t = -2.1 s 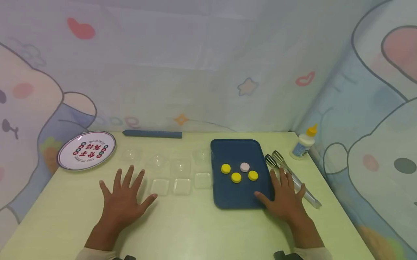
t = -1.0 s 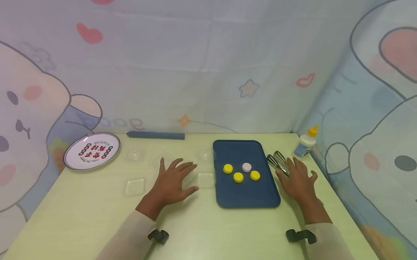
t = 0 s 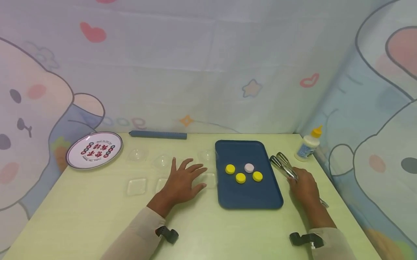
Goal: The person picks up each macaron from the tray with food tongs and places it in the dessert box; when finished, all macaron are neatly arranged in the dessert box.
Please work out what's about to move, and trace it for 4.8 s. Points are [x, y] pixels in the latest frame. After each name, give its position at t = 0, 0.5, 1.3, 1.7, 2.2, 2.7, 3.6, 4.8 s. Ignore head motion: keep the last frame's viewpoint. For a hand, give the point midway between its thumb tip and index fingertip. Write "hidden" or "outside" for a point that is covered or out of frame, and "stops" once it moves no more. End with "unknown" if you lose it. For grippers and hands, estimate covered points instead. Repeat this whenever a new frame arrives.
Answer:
metal food tongs: [298, 180] [297, 177] [293, 178] [292, 180] [292, 183] [292, 184] [290, 183] [269, 179]
yellow macaron: [257, 176] [257, 176] [257, 176] [257, 176] [257, 176] [258, 176] [256, 174] [235, 171]
right hand: [284, 171] [286, 168] [278, 170] [277, 174] [276, 176] [275, 177] [273, 176] [253, 172]

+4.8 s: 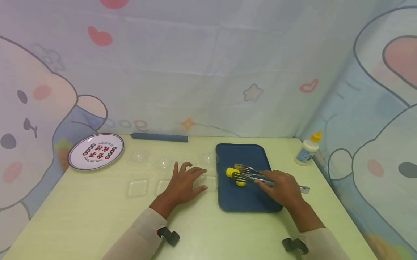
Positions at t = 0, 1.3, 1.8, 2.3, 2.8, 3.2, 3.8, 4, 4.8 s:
metal food tongs: [269, 181] [247, 179] [244, 180] [240, 179] [238, 177] [238, 176] [240, 177] [242, 177] [251, 179]
yellow macaron: [235, 174] [214, 175] [211, 178] [209, 180] stops
left hand: [205, 175] [206, 175] [205, 175] [205, 173] [205, 173] [206, 173] [205, 173] [203, 169] [188, 176]
right hand: [253, 175] [232, 174] [228, 177] [226, 177] [225, 178] [224, 177] [225, 176] [227, 174] [236, 174]

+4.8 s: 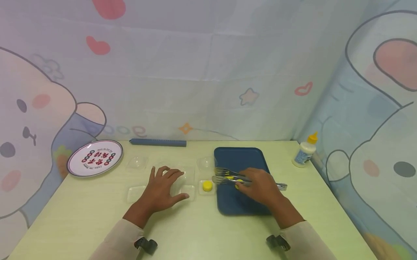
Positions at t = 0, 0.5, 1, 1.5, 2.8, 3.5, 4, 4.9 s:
metal food tongs: [249, 181] [253, 184] [266, 185] [271, 187] [272, 190] [272, 189] [269, 187] [260, 180]
yellow macaron: [239, 183] [239, 183] [239, 183] [239, 183] [239, 184] [238, 181] [236, 179] [225, 175]
right hand: [234, 177] [241, 178] [250, 180] [254, 180] [256, 184] [255, 182] [252, 180] [243, 176]

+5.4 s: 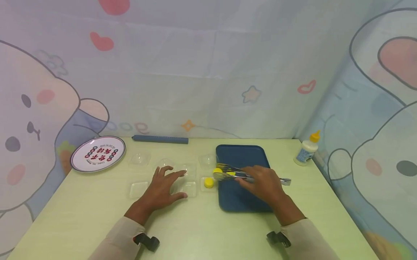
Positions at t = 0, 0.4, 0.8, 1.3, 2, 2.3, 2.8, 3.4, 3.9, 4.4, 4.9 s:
metal food tongs: [251, 177] [242, 177] [236, 177] [226, 179] [220, 181] [218, 181] [216, 179] [216, 179] [216, 179] [216, 179] [224, 179]
yellow macaron: [218, 173] [209, 174] [202, 177] [193, 180] [189, 184] [188, 184] stops
left hand: [186, 180] [187, 180] [187, 180] [187, 180] [186, 180] [187, 179] [187, 179] [186, 179] [187, 178] [187, 178] [176, 179]
right hand: [236, 174] [228, 174] [221, 176] [213, 178] [207, 179] [206, 181] [205, 182] [204, 180] [204, 181] [204, 180] [211, 177]

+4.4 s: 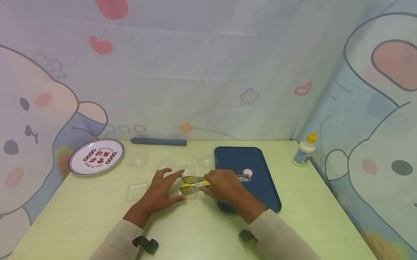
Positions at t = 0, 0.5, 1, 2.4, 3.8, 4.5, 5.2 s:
metal food tongs: [215, 181] [223, 180] [233, 180] [260, 181] [260, 183] [260, 175] [259, 172]
left hand: [185, 180] [175, 181] [167, 182] [164, 183] stops
right hand: [203, 182] [209, 179] [218, 178] [244, 175] [245, 177] [245, 174] [243, 170]

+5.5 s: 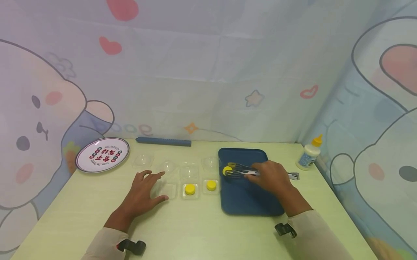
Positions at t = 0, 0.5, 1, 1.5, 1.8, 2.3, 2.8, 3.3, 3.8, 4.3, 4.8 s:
metal food tongs: [262, 173] [252, 170] [237, 170] [224, 174] [217, 174] [207, 175] [198, 175] [193, 175] [192, 175] [197, 172] [212, 173]
yellow macaron: [227, 171] [217, 171] [204, 174] [190, 177] [183, 179] [175, 181] [167, 184] [166, 187] stops
left hand: [168, 182] [167, 182] [167, 182] [168, 181] [168, 181] [168, 181] [168, 181] [168, 181] [168, 182] [165, 181] [151, 181]
right hand: [245, 170] [235, 168] [222, 171] [210, 174] [204, 175] [196, 178] [187, 180] [185, 181] [183, 181] [187, 178] [199, 172]

